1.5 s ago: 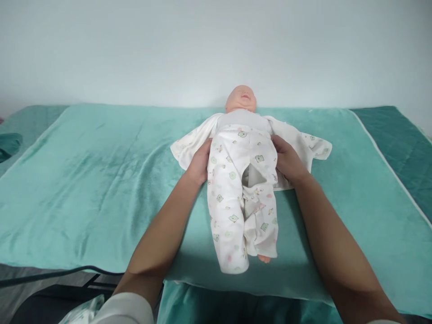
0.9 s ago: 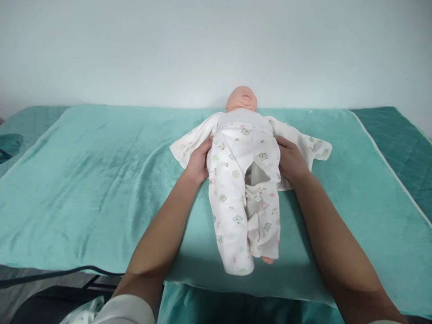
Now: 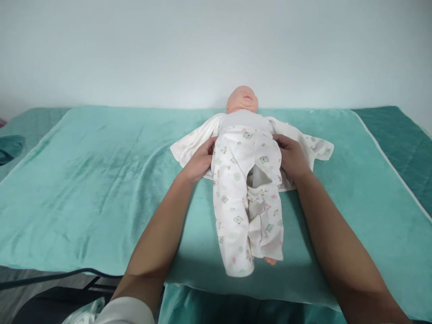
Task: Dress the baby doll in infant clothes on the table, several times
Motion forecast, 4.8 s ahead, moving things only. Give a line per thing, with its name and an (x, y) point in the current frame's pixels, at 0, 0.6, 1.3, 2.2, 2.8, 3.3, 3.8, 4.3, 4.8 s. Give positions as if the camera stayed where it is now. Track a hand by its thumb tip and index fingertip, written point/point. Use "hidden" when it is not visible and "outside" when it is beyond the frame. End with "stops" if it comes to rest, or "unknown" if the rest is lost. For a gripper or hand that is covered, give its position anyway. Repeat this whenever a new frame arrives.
left hand: (227, 158)/(228, 140) (227, 148)/(220, 145) (229, 147)/(230, 145) (224, 142)/(227, 137) (220, 143)/(221, 142) (231, 134)/(235, 128) (233, 125)/(235, 130) (231, 114)/(229, 120) (227, 112)/(226, 116)
right hand: (267, 145)/(263, 140) (267, 142)/(265, 139) (260, 144)/(258, 140) (262, 145)/(260, 141) (267, 141)/(266, 142) (268, 139)/(260, 134) (265, 133)/(264, 136) (261, 123)/(262, 129) (260, 120)/(262, 125)

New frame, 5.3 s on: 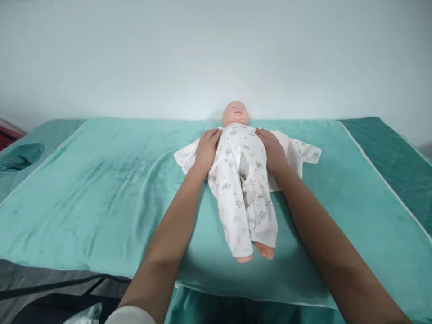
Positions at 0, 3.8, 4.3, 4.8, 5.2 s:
right hand: (256, 146)/(251, 135) (253, 145)/(252, 142) (264, 165)/(262, 155) (269, 223)/(263, 212) (252, 248)/(239, 241)

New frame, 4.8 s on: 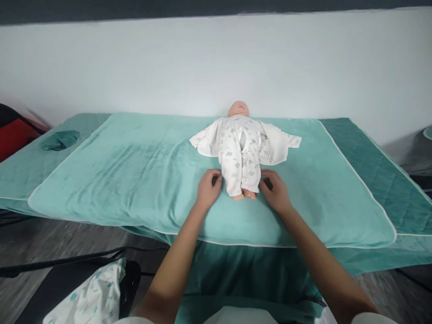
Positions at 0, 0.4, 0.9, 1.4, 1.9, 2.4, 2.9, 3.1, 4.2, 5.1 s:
left hand: (220, 179)/(222, 175) (227, 196)/(230, 194) (227, 192)/(226, 190) (225, 196)/(225, 197) (225, 199)/(227, 194) (228, 201)/(231, 193) (247, 188)/(249, 184) (244, 186)/(247, 185) (228, 160)/(229, 154) (215, 166)/(219, 170)
right hand: (260, 181)/(256, 174) (249, 193)/(240, 189) (229, 196)/(234, 195) (247, 189)/(242, 189) (232, 199)/(228, 199) (257, 197)/(249, 193) (256, 188)/(253, 188) (257, 190)/(256, 191) (253, 159)/(247, 156) (255, 167)/(253, 169)

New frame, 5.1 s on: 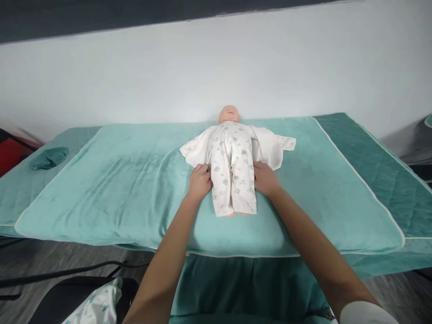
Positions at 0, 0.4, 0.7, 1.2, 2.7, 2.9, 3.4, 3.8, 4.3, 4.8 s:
white printed baby shirt: (265, 146) (264, 148) (264, 147) (242, 134) (232, 144) (231, 147) stops
left hand: (208, 175)/(212, 179) (206, 173)/(212, 173) (196, 165)/(199, 163) (191, 163)/(188, 158) (226, 132)/(231, 140) (224, 121)/(228, 122) (225, 121)/(230, 125) (226, 118)/(228, 120) stops
right hand: (250, 174)/(248, 176) (274, 162)/(274, 157) (274, 155)/(280, 155) (232, 154)/(230, 151) (239, 127)/(240, 127) (234, 125)/(237, 127) (229, 117)/(231, 124) (229, 117)/(229, 122) (229, 119)/(228, 121) (226, 125)/(227, 123)

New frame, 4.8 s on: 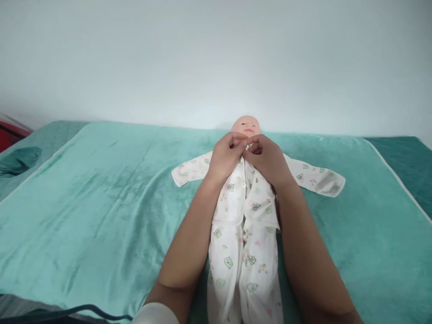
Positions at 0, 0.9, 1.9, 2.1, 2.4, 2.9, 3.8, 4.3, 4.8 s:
left hand: (248, 142)/(248, 138) (240, 155)/(249, 147) (241, 153)/(251, 151) (239, 155)/(250, 154) (235, 162)/(244, 159) (242, 167)/(247, 161) (246, 163)/(246, 165) (247, 166)/(246, 162) (240, 167)/(250, 162)
right hand: (244, 152)/(245, 147) (249, 175)/(246, 158) (248, 165)/(246, 151) (250, 165)/(249, 150) (250, 180)/(255, 165) (251, 175)/(259, 176) (251, 168)/(249, 162) (248, 173)/(249, 165) (248, 177)/(250, 163)

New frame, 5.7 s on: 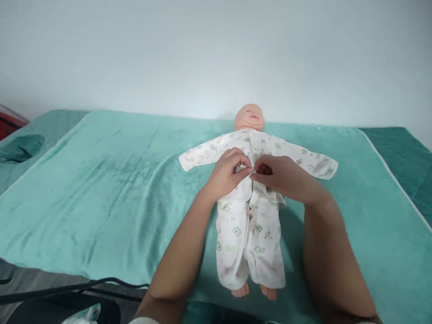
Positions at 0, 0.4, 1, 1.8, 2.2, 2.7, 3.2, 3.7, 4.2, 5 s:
left hand: (253, 168)/(249, 171) (254, 167)/(251, 169) (259, 169)/(252, 172) (250, 174)/(253, 173) (253, 174)/(252, 174) (255, 171)/(251, 172) (254, 167)/(251, 172) (256, 169)/(254, 170) (251, 170)/(252, 171) (245, 160)/(258, 151)
right hand: (254, 175)/(262, 178) (257, 167)/(258, 166) (251, 176)/(254, 170) (249, 177)/(251, 172) (252, 179)/(252, 170) (252, 181)/(251, 168) (252, 180)/(249, 164) (256, 175)/(251, 163) (258, 171)/(254, 161) (260, 165)/(260, 147)

